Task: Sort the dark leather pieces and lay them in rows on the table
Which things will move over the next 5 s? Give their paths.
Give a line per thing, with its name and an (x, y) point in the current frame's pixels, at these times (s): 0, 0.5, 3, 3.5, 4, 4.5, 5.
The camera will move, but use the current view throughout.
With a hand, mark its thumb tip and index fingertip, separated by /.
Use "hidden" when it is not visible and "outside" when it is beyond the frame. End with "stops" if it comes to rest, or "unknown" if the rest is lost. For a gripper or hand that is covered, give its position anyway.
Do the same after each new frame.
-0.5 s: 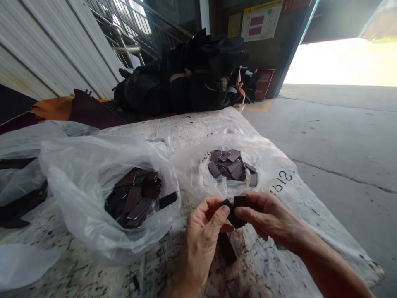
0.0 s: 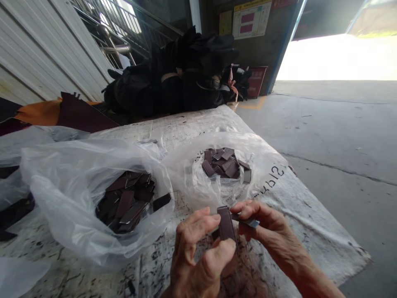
dark leather piece: (227, 225) (244, 236) hidden outside outside outside (72, 252)
large clear plastic bag of leather pieces: (109, 199) (109, 199) (109, 199) (109, 199) (109, 199) (42, 165) (11, 118)
left hand: (213, 244)/(232, 249) (221, 236)/(223, 230) outside outside outside/(53, 279) outside outside

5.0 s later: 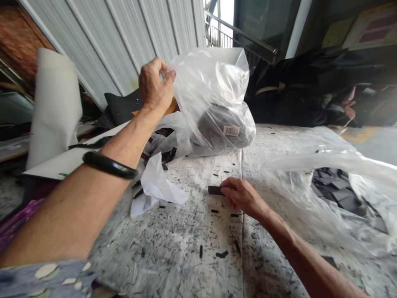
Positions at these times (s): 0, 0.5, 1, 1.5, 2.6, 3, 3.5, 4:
dark leather piece: (216, 190) (212, 190) (214, 190) (223, 181) (205, 183) (201, 183) stops
dark leather piece: (329, 262) (329, 262) (329, 262) (329, 262) (329, 262) (329, 262) (336, 275) (253, 249)
large clear plastic bag of leather pieces: (214, 103) (225, 139) (222, 138) (221, 134) stops
left hand: (177, 77)/(172, 78) (190, 135)/(193, 128) (191, 145)/(183, 137) (173, 206)/(177, 204) (198, 203)/(202, 189) (206, 197)/(204, 185) (223, 219)/(228, 217) (247, 237)/(248, 241)
right hand: (224, 192)/(220, 192) (223, 190)/(218, 192) (222, 192)/(221, 193) (228, 185)/(227, 186) (202, 180)/(204, 185) (234, 201)/(235, 209) (352, 282)/(338, 269) (257, 253)/(255, 254)

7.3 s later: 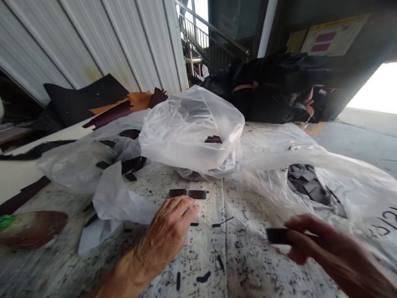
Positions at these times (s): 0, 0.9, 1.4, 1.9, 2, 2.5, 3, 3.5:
dark leather piece: (279, 236) (213, 194) (217, 190) stops
clear plastic bag with black writing: (313, 186) (313, 186) (313, 186) (313, 186) (313, 186) (307, 185) (309, 184) (303, 187)
left hand: (187, 214)/(201, 210) (201, 213)/(214, 206) (200, 201)/(216, 199) (260, 206)/(279, 214) (299, 204)/(319, 209) (325, 219)/(308, 207) (325, 213)/(304, 211) (314, 199)/(309, 179)
right hand: (291, 233)/(287, 232) (220, 191)/(221, 192) (234, 204)/(236, 212) (336, 175)/(319, 171) (338, 172)/(320, 173) (327, 182)/(317, 178) (339, 182)/(322, 178) (355, 186)/(326, 184)

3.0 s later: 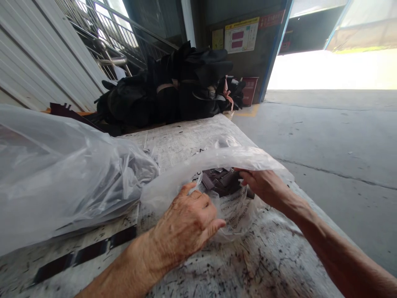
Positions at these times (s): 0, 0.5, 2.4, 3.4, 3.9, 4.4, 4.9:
dark leather piece: hidden (242, 179) hidden hidden (248, 178) (186, 285) (146, 297)
clear plastic bag with black writing: (217, 186) (221, 186) (213, 161) (209, 161) (212, 170) (215, 174) (215, 174)
left hand: (223, 220)/(214, 220) (228, 197)/(223, 177) unknown
right hand: (241, 172)/(233, 171) (246, 176)/(234, 177) (251, 179)/(237, 182) (231, 164)/(228, 170) (249, 178)/(242, 177) (184, 286)/(193, 294) (144, 284)/(157, 277)

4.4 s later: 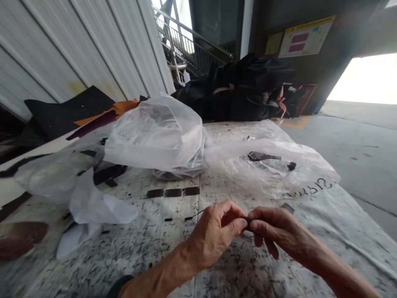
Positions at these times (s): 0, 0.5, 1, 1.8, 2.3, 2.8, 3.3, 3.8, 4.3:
dark leather piece: (247, 223) (221, 217) (210, 189) (207, 188) (208, 188) (207, 188) (213, 187) stops
dark leather piece: (287, 209) (287, 209) (287, 209) (287, 209) (287, 209) (287, 209) (287, 209) (290, 216) (230, 191)
left hand: (248, 222)/(245, 222) (208, 222)/(215, 219) (192, 198)/(202, 194) (192, 197)/(207, 190) (190, 196)/(202, 194) (191, 195)/(205, 190) (192, 195)/(204, 191) (205, 203)/(218, 203) (212, 201)/(221, 198)
right hand: (249, 221)/(249, 233) (223, 209)/(223, 215) (215, 188)/(213, 188) (214, 187)/(212, 190) (212, 187)/(211, 188) (216, 188)/(210, 187) (253, 190)/(248, 190) (293, 217)/(292, 216) (233, 188)/(233, 193)

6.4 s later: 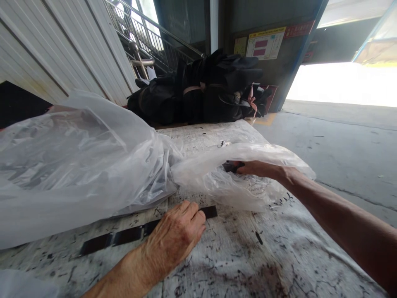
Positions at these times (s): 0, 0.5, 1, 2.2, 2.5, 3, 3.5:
dark leather piece: hidden hidden hidden (235, 216) (231, 210) (228, 208) (228, 207)
bunch of dark leather pieces: (233, 166) (241, 223) (218, 281) (202, 248) (225, 289) (227, 266) (231, 258)
left hand: (200, 224)/(201, 228) (246, 259)/(227, 203) (243, 281)/(235, 259) (220, 248)/(222, 256) (219, 254)/(229, 256) (217, 236)/(231, 226) (214, 233)/(231, 219)
right hand: (238, 171)/(235, 171) (230, 224)/(236, 220) (238, 235)/(232, 243) (239, 210)/(243, 216) (236, 206)/(238, 210) (233, 202)/(236, 208) (237, 204)/(237, 210)

